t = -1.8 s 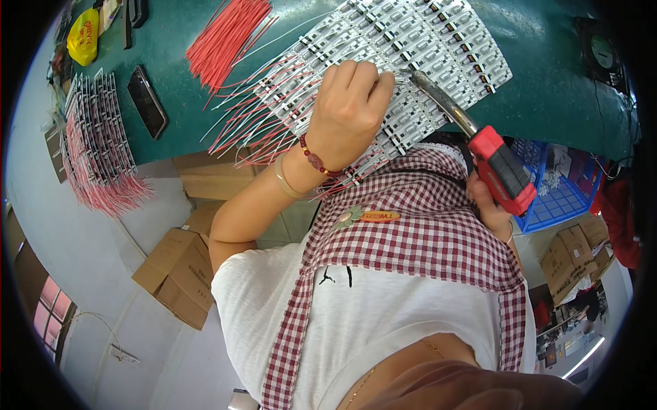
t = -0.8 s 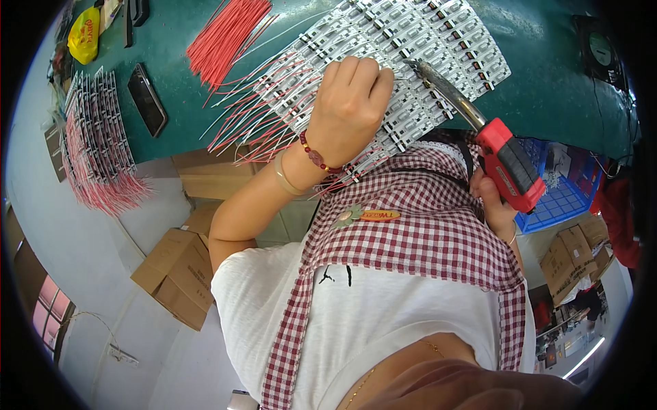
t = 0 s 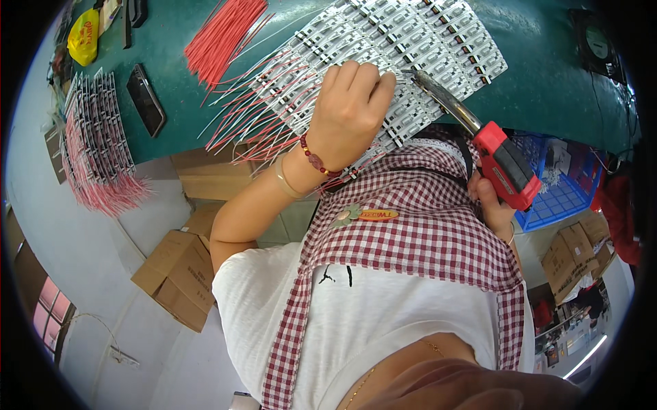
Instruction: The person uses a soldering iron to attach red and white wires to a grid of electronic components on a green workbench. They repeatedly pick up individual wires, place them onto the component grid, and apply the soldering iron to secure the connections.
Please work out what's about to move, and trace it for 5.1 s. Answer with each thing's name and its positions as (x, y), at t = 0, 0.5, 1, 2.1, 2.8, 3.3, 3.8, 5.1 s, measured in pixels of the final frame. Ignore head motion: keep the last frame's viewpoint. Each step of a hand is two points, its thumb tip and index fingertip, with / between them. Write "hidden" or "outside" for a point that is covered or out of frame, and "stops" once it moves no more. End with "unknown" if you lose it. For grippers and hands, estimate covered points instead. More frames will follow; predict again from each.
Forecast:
red and black soldering gun: (497, 155) (502, 159) (499, 165) (498, 171) (493, 173) (502, 174) stops
small bunch of white wires: (393, 74) (393, 73) (399, 84) (406, 91) (405, 91) (402, 87) (411, 97) (407, 95)
left hand: (374, 95)/(390, 77) (376, 95)/(391, 77) (379, 103)/(398, 87) (387, 107)/(403, 94) (390, 102)/(402, 96) (388, 103)/(399, 94) (393, 113)/(408, 102) (393, 111)/(405, 101)
right hand: (473, 183)/(473, 172) (475, 186)/(474, 175) (475, 190)/(474, 179) (476, 195)/(474, 185) (470, 195)/(470, 182) (477, 195)/(476, 182) (475, 197)/(475, 183) (470, 196)/(472, 181)

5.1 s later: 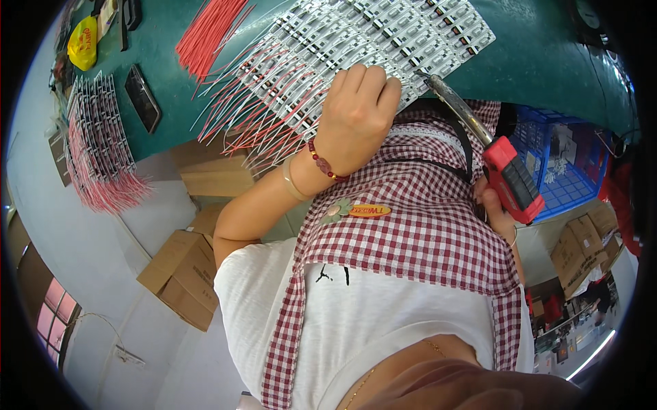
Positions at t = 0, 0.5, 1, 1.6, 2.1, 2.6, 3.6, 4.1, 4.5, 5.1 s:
red and black soldering gun: (506, 169) (501, 171) (494, 170) (507, 167) (549, 126) (560, 92) (544, 45) (551, 46) (557, 47) (562, 49)
white circuit board grid panel: (364, 53) (364, 53) (364, 53) (364, 53) (364, 53) (355, 44) (366, 35) (374, 36) (382, 37) (394, 35)
small bunch of red wires: hidden hidden hidden hidden hidden hidden hidden (226, 3) outside outside
left hand: (383, 96)/(395, 85) (386, 102)/(402, 89) (386, 100)/(400, 90) (376, 110)/(385, 99) outside (370, 63)/(363, 18) (233, 6)/outside (227, 4)/(225, 1) (196, 2)/outside outside
right hand: (476, 189)/(477, 174) (476, 190)/(477, 176) (472, 189)/(475, 177) (481, 188)/(482, 169) (529, 153)/(517, 118) (550, 113)/(530, 83) (546, 62)/(517, 46) unknown

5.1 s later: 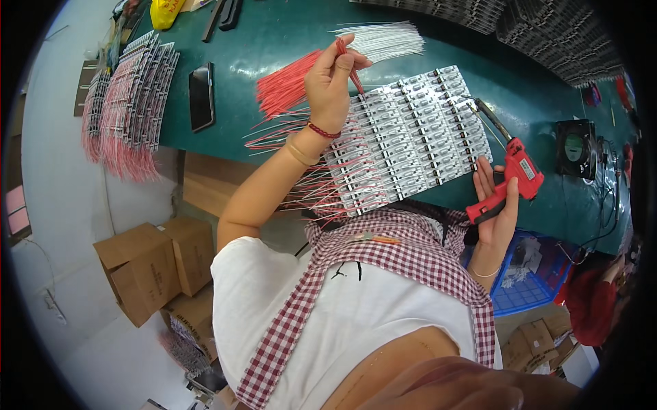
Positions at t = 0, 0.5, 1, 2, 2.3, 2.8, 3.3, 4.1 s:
red and black soldering gun: (519, 167) (534, 176) (475, 149) (479, 157) (473, 166) stops
small bunch of red wires: (349, 66) (374, 79) (389, 99) (390, 96) (394, 108) stops
left hand: (351, 52)/(353, 40) (366, 77)/(373, 71) (373, 103)/(387, 94) (374, 103)/(385, 92) (380, 112)/(392, 100) (380, 112)/(391, 102) (381, 113)/(390, 103) (376, 110)/(392, 103)
right hand: (516, 178)/(498, 166) (529, 193)/(507, 173) (461, 170)/(456, 176) (459, 177)/(457, 184) (455, 187)/(455, 191) (448, 195)/(450, 195) (456, 193)/(457, 183) (452, 192)/(455, 192)

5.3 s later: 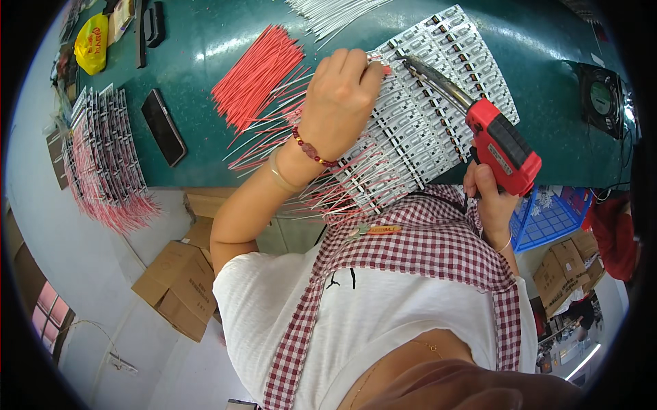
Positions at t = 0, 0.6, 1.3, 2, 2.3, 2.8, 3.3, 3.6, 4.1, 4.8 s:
red and black soldering gun: (496, 137) (505, 143) (493, 155) (496, 162) (491, 164) (502, 168) stops
small bunch of red wires: (385, 71) (383, 81) (396, 84) (398, 89) (399, 91) (397, 89) (408, 98) stops
left hand: (368, 81)/(378, 68) (352, 92)/(371, 73) (376, 91)/(392, 78) (381, 102)/(396, 88) (381, 101)/(394, 89) (382, 97)/(390, 89) (388, 105)/(403, 93) (388, 107)/(403, 96) (391, 104)/(399, 98) (395, 106)/(399, 100)
right hand: (473, 165)/(473, 166) (485, 168)/(481, 145) (469, 179)/(472, 167) (477, 187)/(478, 164) (470, 189)/(473, 170) (479, 193)/(480, 162) (478, 195)/(479, 166) (475, 196)/(476, 171) (477, 198)/(477, 173) (477, 198)/(480, 169)

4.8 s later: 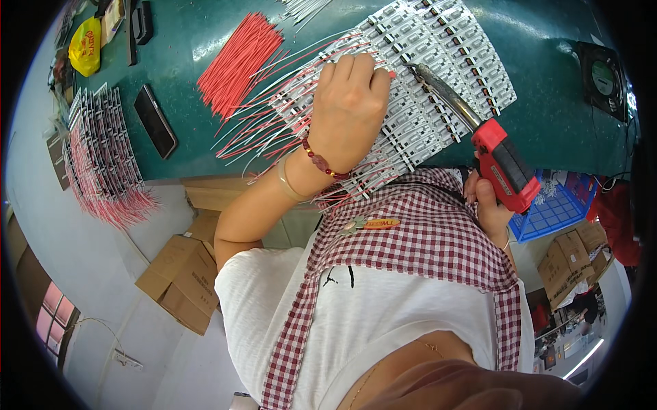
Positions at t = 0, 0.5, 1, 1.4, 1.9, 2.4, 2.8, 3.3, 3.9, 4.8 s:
red and black soldering gun: (499, 155) (493, 158) (489, 159) (488, 159) (502, 168) (494, 167) (497, 169) (492, 168) (498, 170) (498, 170)
small bunch of red wires: (390, 75) (396, 84) (398, 87) (397, 85) (398, 83) (401, 92) stops
left hand: (379, 84)/(382, 78) (379, 93)/(389, 80) (379, 97)/(392, 84) (378, 96)/(391, 82) (381, 93)/(387, 83) (386, 102)/(397, 89) (383, 105)/(398, 91) (385, 104)/(398, 93) stops
right hand: (475, 182)/(478, 151) (473, 185)/(475, 155) (469, 184)/(473, 162) (468, 185)/(475, 158) (479, 192)/(478, 166) (472, 191)/(469, 191) (472, 194)/(470, 189) (468, 191)/(468, 181) (473, 193)/(471, 190) (470, 194)/(469, 188)

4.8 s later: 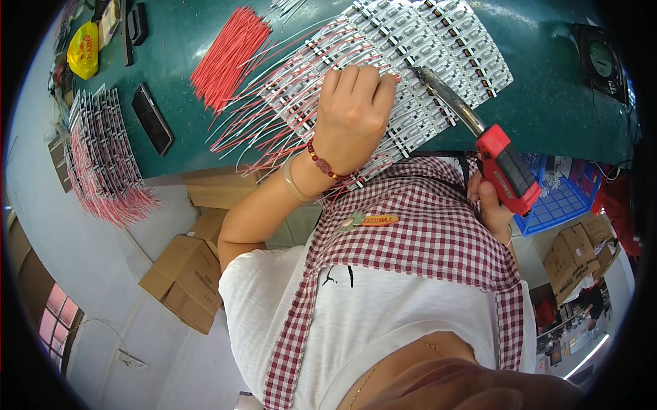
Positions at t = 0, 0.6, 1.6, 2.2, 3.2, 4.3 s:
red and black soldering gun: (501, 160) (498, 164) (499, 167) (500, 171) (497, 172) (495, 174)
small bunch of red wires: (396, 79) (398, 80) (406, 91) (406, 92) (404, 90) (407, 95)
left hand: (382, 90)/(390, 79) (382, 92)/(393, 78) (389, 101)/(403, 87) (390, 101)/(403, 91) (389, 100)/(399, 90) (393, 102)/(403, 97)
right hand: (472, 185)/(471, 179) (476, 187)/(477, 162) (474, 190)/(472, 187) stops

